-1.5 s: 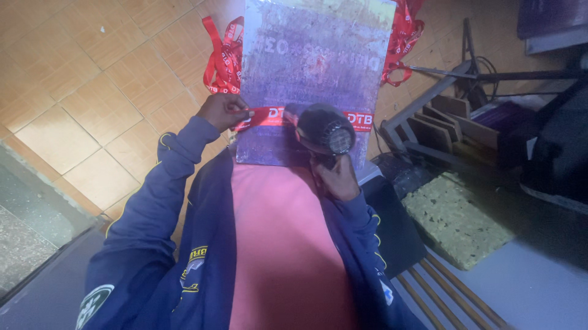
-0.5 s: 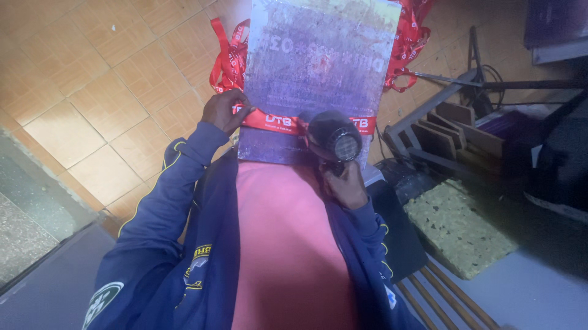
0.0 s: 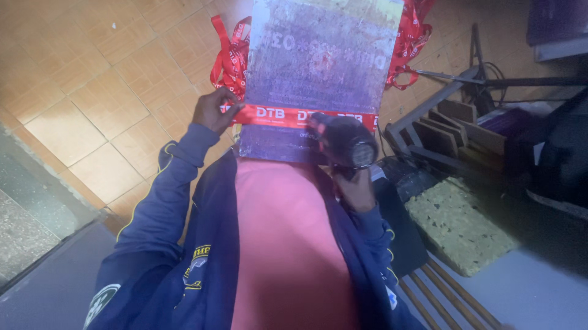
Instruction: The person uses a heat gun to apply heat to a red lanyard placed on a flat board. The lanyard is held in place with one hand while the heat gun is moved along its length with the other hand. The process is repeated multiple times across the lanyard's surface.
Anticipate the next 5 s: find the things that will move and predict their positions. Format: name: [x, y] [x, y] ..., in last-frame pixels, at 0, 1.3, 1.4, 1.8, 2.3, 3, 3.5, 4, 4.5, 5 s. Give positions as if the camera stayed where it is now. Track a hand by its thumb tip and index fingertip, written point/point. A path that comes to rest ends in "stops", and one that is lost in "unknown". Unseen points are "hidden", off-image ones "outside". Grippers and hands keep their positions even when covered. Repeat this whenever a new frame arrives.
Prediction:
black heat gun: [347, 143] [314, 129] [297, 123] [265, 119] [360, 137] [320, 129] [311, 127] [370, 137] [282, 114] [360, 132]
red printed lanyard: [289, 116] [269, 112] [253, 109] [223, 108] [294, 115] [276, 113] [265, 107] [273, 108] [243, 102] [272, 108]
left hand: [243, 104]/[238, 100] [208, 76]/[215, 77] [195, 72]/[205, 72] [166, 71]/[174, 65] [223, 96]/[219, 93] [239, 102]/[230, 104] [179, 79]/[172, 91] [163, 75]/[157, 89] [169, 68]/[166, 83] [161, 69]/[161, 82]
right hand: [332, 175]/[332, 169] [302, 162]/[304, 151] [290, 154]/[288, 139] [264, 149]/[271, 152] [342, 165]/[343, 168] [307, 158]/[304, 145] [301, 156]/[303, 143] [348, 162]/[348, 164] [278, 147]/[279, 143] [340, 156]/[345, 154]

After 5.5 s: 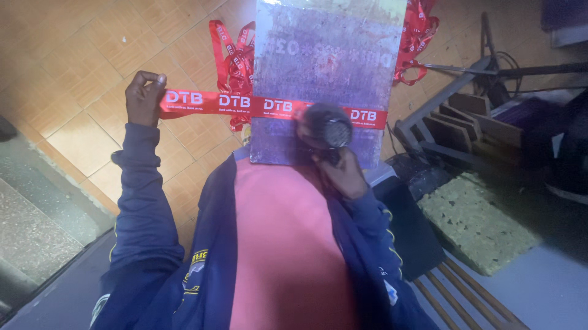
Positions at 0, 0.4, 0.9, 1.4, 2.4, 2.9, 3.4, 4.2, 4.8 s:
black heat gun: [324, 129] [295, 118] [392, 124] [367, 122] [346, 120] [290, 113] [353, 118] [343, 122] [365, 126]
red printed lanyard: [274, 108] [260, 104] [302, 109] [299, 109] [297, 109] [257, 107] [294, 110] stops
left hand: [162, 77]/[160, 79] [176, 85]/[173, 84] [242, 98]/[234, 84] [250, 95]/[242, 96] [265, 104]/[241, 92] [205, 79]/[210, 87] [229, 84]/[230, 85] [230, 83]/[232, 80] [207, 83]/[206, 82]
right hand: [312, 161]/[314, 149] [292, 149]/[295, 141] [368, 144]/[373, 145] [342, 148]/[347, 143] [328, 148]/[334, 147] [287, 141]/[293, 139] [337, 144]/[343, 145] [329, 146]/[338, 154] [349, 152]/[354, 154]

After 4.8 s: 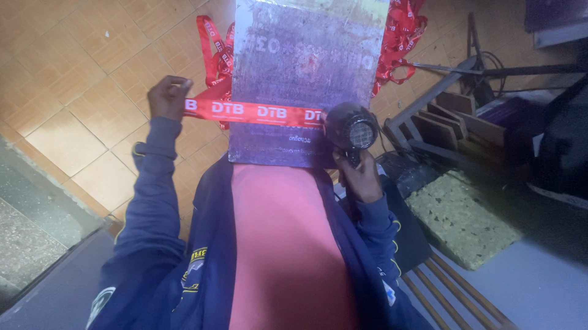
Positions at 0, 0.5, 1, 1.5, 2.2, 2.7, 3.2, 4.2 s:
black heat gun: [350, 129] [331, 128] [327, 125] [330, 127] [325, 136] [328, 128] [352, 130] [290, 128]
red printed lanyard: [280, 115] [285, 114] [283, 114] [283, 113] [280, 112] [282, 114] [283, 113] [255, 112]
left hand: [191, 84]/[190, 82] [234, 94]/[227, 86] [237, 100]/[223, 80] [232, 100]/[222, 81] [225, 92]/[220, 79] [237, 106]/[230, 89] [199, 94]/[196, 84] [223, 96]/[218, 84]
right hand: [335, 155]/[339, 157] [316, 157]/[319, 161] [310, 153]/[316, 157] [314, 157]/[321, 156] [309, 165]/[313, 168] [311, 155]/[317, 160] [334, 153]/[339, 153] [282, 157]/[283, 140]

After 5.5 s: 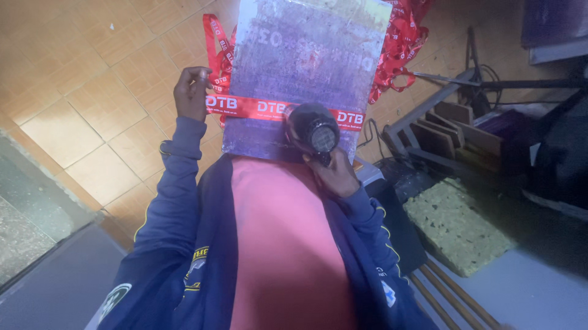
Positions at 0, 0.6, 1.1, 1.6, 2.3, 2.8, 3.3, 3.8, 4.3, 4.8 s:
black heat gun: [312, 130] [304, 115] [346, 127] [354, 132] [367, 131] [365, 133] [359, 125] [345, 118] [331, 112] [323, 116]
red printed lanyard: [274, 110] [265, 109] [278, 113] [280, 114] [287, 115] [287, 104] [286, 103] [286, 101] [279, 102] [276, 103]
left hand: [202, 72]/[206, 70] [187, 68]/[203, 67] [161, 66]/[178, 64] [186, 71]/[190, 68] [225, 106]/[220, 78] [193, 87]/[188, 68] [217, 89]/[210, 93] [234, 87]/[229, 88] [219, 83]/[217, 92] [249, 98]/[225, 84]
right hand: [307, 154]/[311, 167] [296, 144]/[297, 145] [333, 151]/[334, 154] [336, 157]/[337, 165] [345, 152]/[346, 159] [341, 154]/[342, 158] [337, 148]/[341, 149] [324, 142]/[328, 145] [313, 137]/[317, 139] [305, 145]/[311, 147]

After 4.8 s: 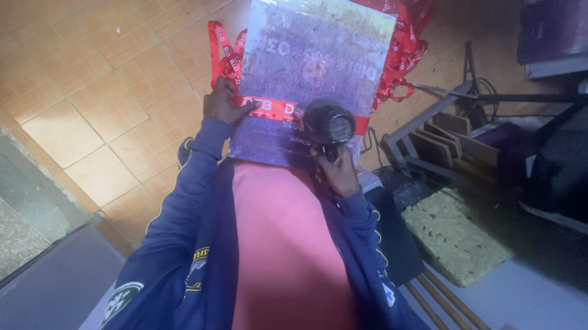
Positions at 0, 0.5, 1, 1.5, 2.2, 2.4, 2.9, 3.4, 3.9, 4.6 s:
black heat gun: [328, 124] [313, 124] [313, 121] [270, 111] [319, 129] [321, 129] [324, 139] [314, 139] [299, 130] [331, 136]
red printed lanyard: [281, 110] [277, 110] [272, 110] [238, 108] [282, 114] [284, 114] [286, 117] [281, 111] [266, 106] [287, 109]
left hand: [256, 104]/[232, 89] [254, 101]/[230, 92] [217, 91]/[212, 96] [179, 82]/[188, 90] [233, 87]/[228, 84] [254, 104]/[238, 85] [246, 113]/[232, 101] [209, 90]/[206, 89] [217, 87]/[216, 82] [230, 85]/[224, 86]
right hand: [309, 152]/[315, 154] [304, 149]/[306, 148] [301, 151]/[304, 153] [268, 142]/[274, 139] [304, 152]/[308, 142] [307, 151]/[313, 146] [323, 167]/[326, 152] [321, 170]/[324, 154] [292, 159]/[301, 145] [319, 167]/[317, 162]

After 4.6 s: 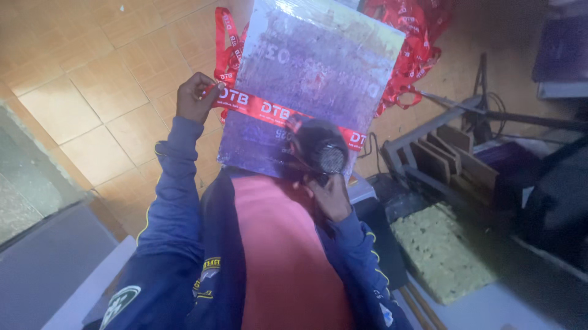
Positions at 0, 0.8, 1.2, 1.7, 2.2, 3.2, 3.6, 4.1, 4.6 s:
black heat gun: [320, 148] [295, 145] [294, 135] [287, 140] [300, 140] [299, 143] [326, 149] [335, 141] [339, 147]
red printed lanyard: [279, 114] [262, 111] [258, 108] [256, 108] [265, 110] [269, 111] [274, 114] [271, 114] [267, 112]
left hand: [221, 84]/[215, 84] [231, 95]/[226, 91] [234, 90]/[229, 89] [221, 77]/[228, 88] [236, 96]/[230, 97] [225, 89]/[225, 84] [201, 73]/[210, 75] [187, 61]/[197, 66] [174, 58]/[187, 63]
right hand: [305, 179]/[303, 173] [280, 183]/[277, 163] [272, 172]/[275, 157] [279, 175]/[277, 160] [284, 176]/[284, 162] [289, 177]/[290, 167] [304, 174]/[306, 188] [308, 160]/[312, 170] [314, 167]/[315, 177]

